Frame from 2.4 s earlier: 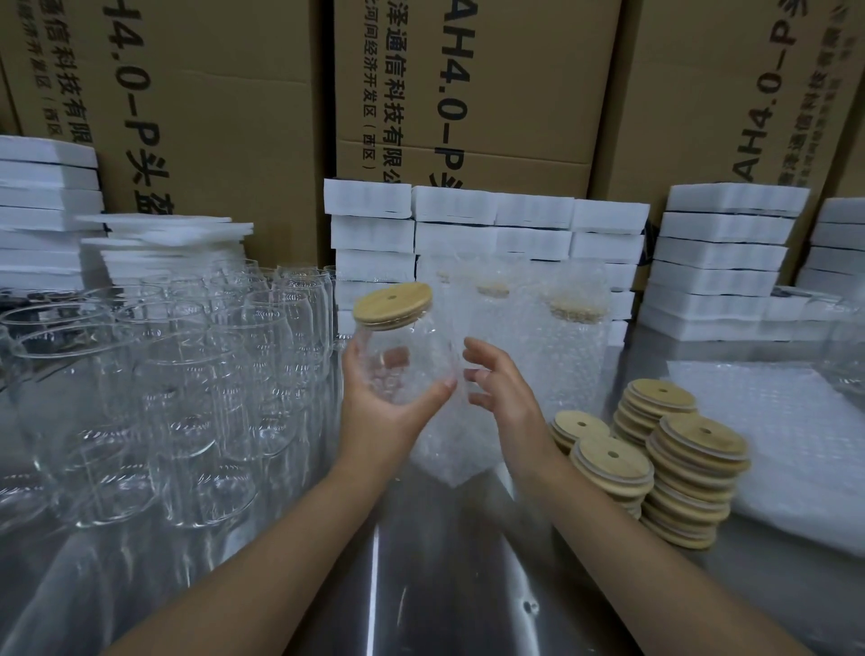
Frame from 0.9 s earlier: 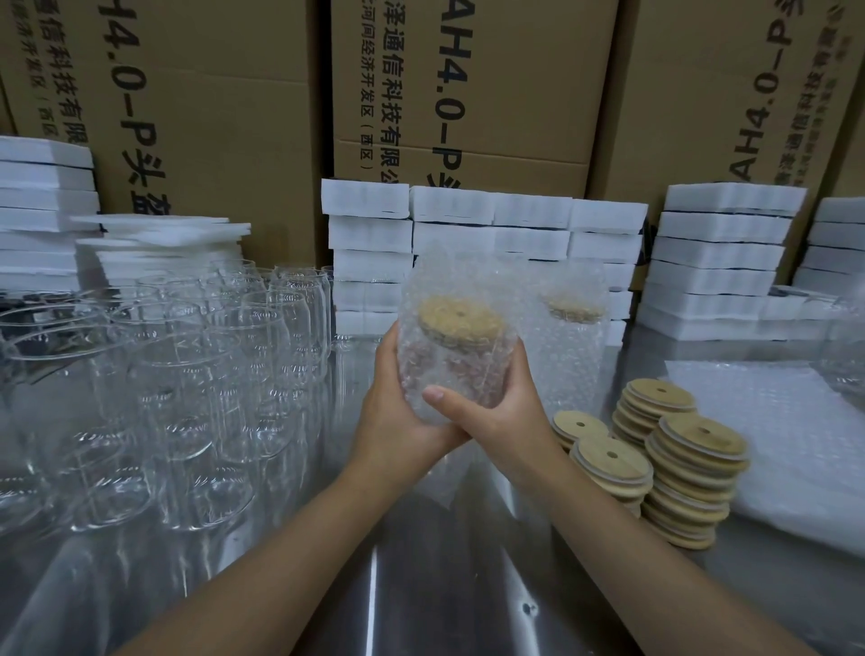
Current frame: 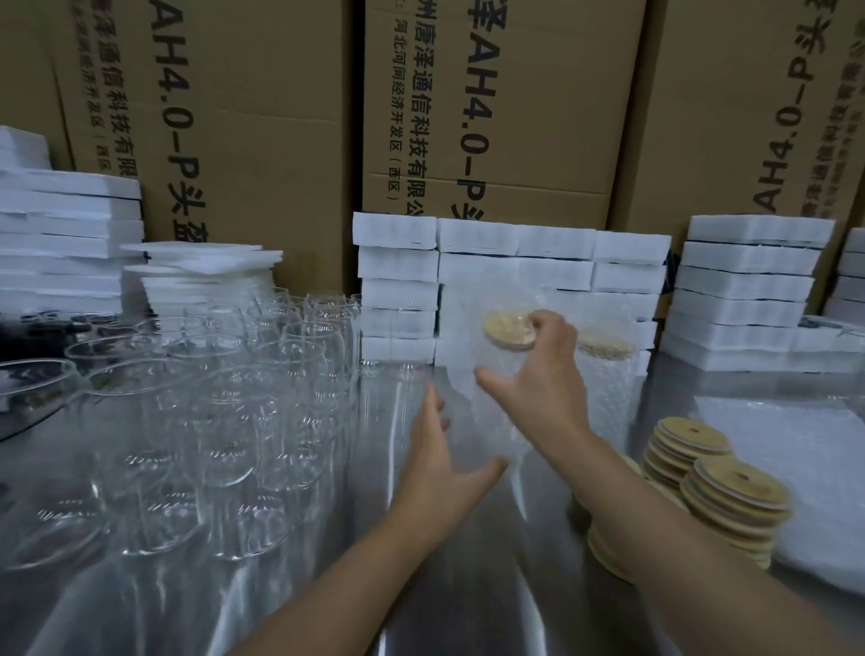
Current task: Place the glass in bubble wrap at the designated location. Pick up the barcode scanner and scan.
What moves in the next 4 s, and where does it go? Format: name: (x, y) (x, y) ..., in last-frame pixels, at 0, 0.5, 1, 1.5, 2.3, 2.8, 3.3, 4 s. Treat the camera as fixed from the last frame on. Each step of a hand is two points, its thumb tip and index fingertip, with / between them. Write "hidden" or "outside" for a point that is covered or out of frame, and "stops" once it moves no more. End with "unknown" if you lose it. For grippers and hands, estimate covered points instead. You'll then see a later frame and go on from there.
white handheld scanner with red label: hidden outside outside outside outside (106, 547) (430, 587) (508, 547)
left hand: (504, 461)/(432, 377) (503, 483)/(492, 414) (533, 471)/(527, 465) outside outside unknown
right hand: (477, 366)/(524, 317) (506, 371)/(538, 321) (501, 440)/(511, 398) (498, 433)/(493, 408) (486, 440)/(475, 435) (490, 441)/(481, 438) (430, 509)/(403, 518) (482, 470)/(465, 520)

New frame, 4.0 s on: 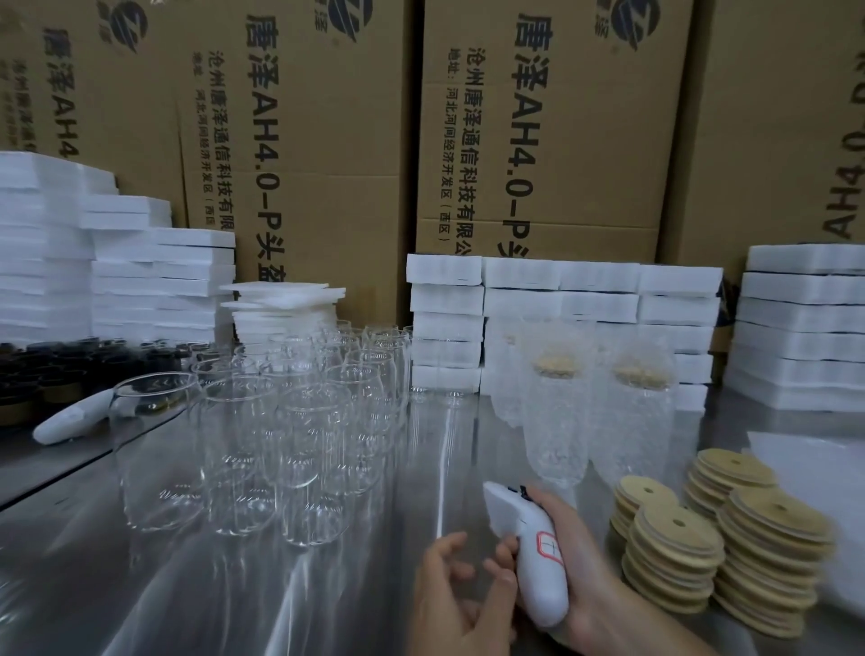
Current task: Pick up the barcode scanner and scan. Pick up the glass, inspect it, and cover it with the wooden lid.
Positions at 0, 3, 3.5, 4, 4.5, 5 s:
white handheld scanner with red label: (532, 552) (52, 482) (68, 512) (68, 512) (68, 512) hidden
clear glass jar: (312, 465) (312, 465) (312, 465) (355, 438) (500, 440) (499, 464)
left hand: (500, 567)/(470, 536) (14, 475)/outside (278, 525)/(199, 500) (372, 513)/(298, 438) (523, 483)/(478, 411) (502, 484)/(493, 427)
right hand: (513, 484)/(496, 527) (495, 483)/(469, 537) (393, 456)/(395, 408) (341, 448)/(376, 443) (491, 463)/(514, 484) (466, 486)/(510, 419)

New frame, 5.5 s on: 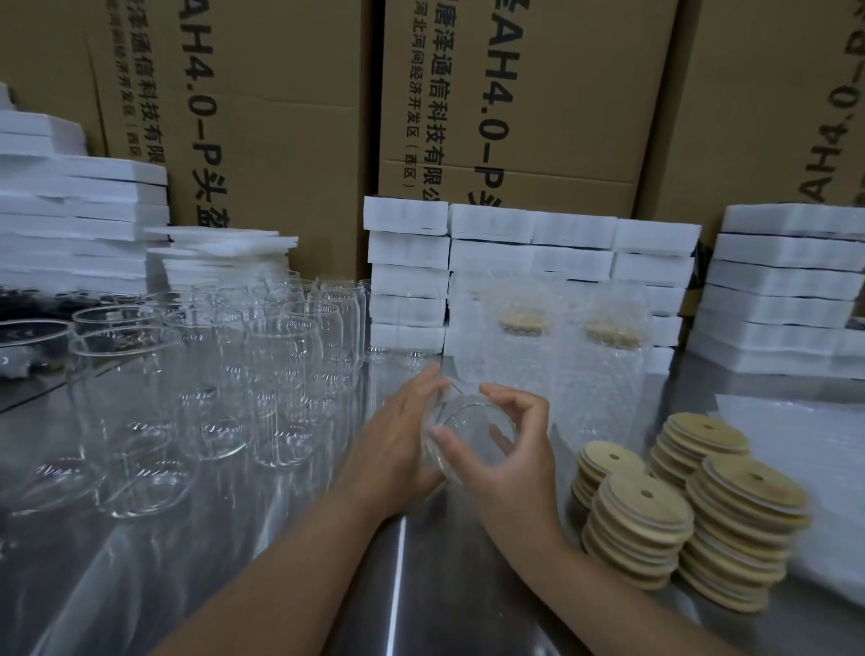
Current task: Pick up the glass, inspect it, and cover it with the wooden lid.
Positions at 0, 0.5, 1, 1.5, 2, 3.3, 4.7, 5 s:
clear glass jar: (468, 433) (454, 420) (450, 414) (435, 389) (468, 412) (471, 414) (498, 428) (501, 433)
left hand: (456, 451)/(445, 380) (463, 453)/(429, 368) (439, 439)/(422, 359) (477, 411)/(440, 377) (434, 375)/(502, 429) (461, 394)/(505, 444) (478, 404)/(493, 410) (520, 457)/(483, 389)
right hand: (434, 434)/(484, 393) (499, 405)/(478, 378) (432, 444)/(474, 376) (478, 417)/(481, 380) (437, 447)/(494, 365) (542, 389)/(514, 381) (525, 386)/(529, 371) (515, 388)/(534, 371)

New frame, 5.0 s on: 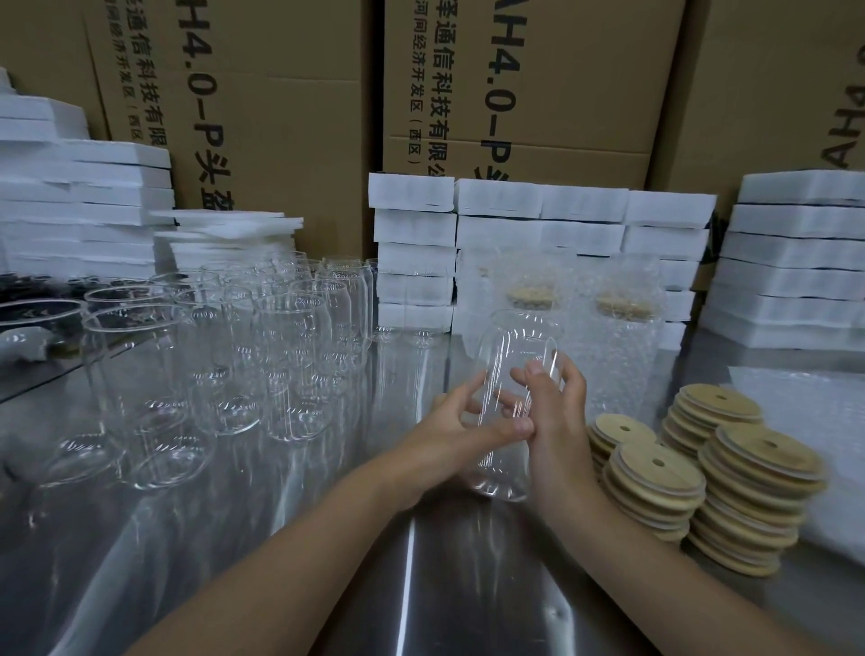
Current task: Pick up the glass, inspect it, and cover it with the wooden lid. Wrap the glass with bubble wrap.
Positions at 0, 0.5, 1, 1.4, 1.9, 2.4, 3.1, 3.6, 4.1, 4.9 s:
clear glass jar: (511, 406) (519, 401) (515, 403) (520, 402) (537, 396) (512, 397) (450, 378) (479, 402) (504, 409) (508, 416)
round wooden lid: (623, 430) (623, 430) (623, 430) (623, 430) (623, 430) (623, 430) (615, 428) (610, 427) (592, 299) (527, 330)
left hand: (531, 427)/(492, 363) (526, 381)/(492, 351) (481, 359)/(534, 381) (486, 376)/(504, 383) (550, 453)/(505, 360) (530, 400)/(504, 367) (471, 372)/(461, 359) (522, 404)/(476, 366) (531, 438)/(497, 368) (537, 450)/(503, 371)
right hand: (525, 360)/(544, 343) (527, 359)/(556, 347) (536, 350)/(512, 351) (533, 346)/(557, 351) (547, 357)/(586, 335) (541, 355)/(562, 326) (578, 404)/(591, 374) (573, 428)/(592, 399) (578, 298)/(602, 276) (525, 337)/(527, 313)

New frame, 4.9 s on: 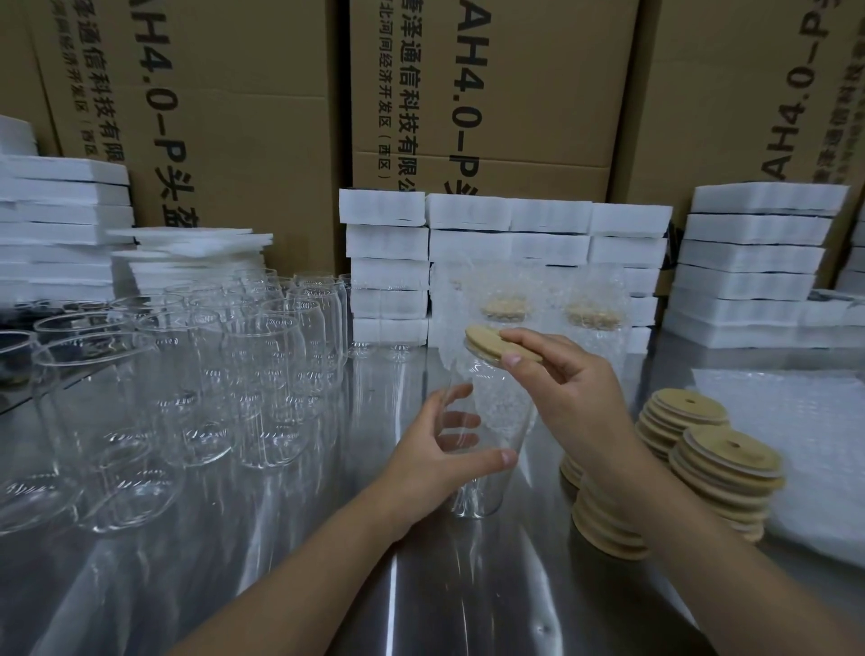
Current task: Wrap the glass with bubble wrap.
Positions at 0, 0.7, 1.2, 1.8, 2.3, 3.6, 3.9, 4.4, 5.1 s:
clear glass jar: (487, 430) (488, 431) (488, 429) (487, 429) (445, 392) (406, 359) (418, 364) (438, 380) (474, 392)
round wooden lid: (501, 346) (497, 351) (497, 347) (496, 347) (447, 309) (387, 274) (395, 275) (413, 285) (489, 329)
bubble wrap bag: (797, 444) (797, 444) outside outside (727, 366) (458, 465) (477, 479) (475, 488) (485, 467)
left hand: (516, 463)/(480, 385) (514, 460)/(478, 383) (508, 456)/(476, 382) (508, 454)/(473, 382) (478, 406)/(438, 349) (445, 363)/(395, 326) (453, 368)/(414, 328) (458, 374)/(447, 349) (494, 438)/(448, 356)
right hand: (500, 352)/(500, 329) (535, 335)/(510, 312) (752, 435)/(777, 426) (751, 432)/(777, 429) (704, 268)/(701, 288) (457, 482)/(473, 491) (464, 459)/(476, 490) (468, 449)/(462, 461) (456, 409)/(484, 371)

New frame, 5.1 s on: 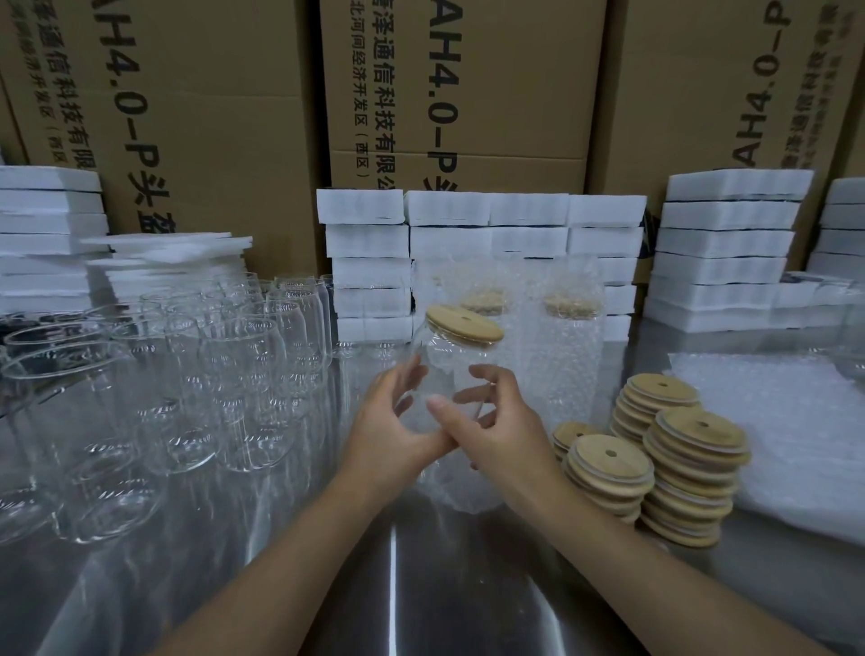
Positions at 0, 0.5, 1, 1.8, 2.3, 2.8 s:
clear glass jar: (451, 385) (488, 380) (481, 383) (423, 378) (446, 374) (461, 381)
round wooden lid: (465, 323) (533, 322) (509, 317) (407, 321) (433, 311) (461, 336)
bubble wrap bag: (459, 457) (456, 425) (452, 437) (464, 469) (456, 424) (462, 390)
left hand: (472, 430)/(427, 352) (409, 383)/(399, 369) (412, 361)/(405, 333) (471, 407)/(396, 330) (460, 394)/(371, 304) (491, 450)/(438, 344)
right hand: (433, 402)/(462, 364) (458, 378)/(506, 357) (445, 384)/(497, 356) (428, 397)/(466, 331) (418, 430)/(473, 348) (430, 412)/(477, 329)

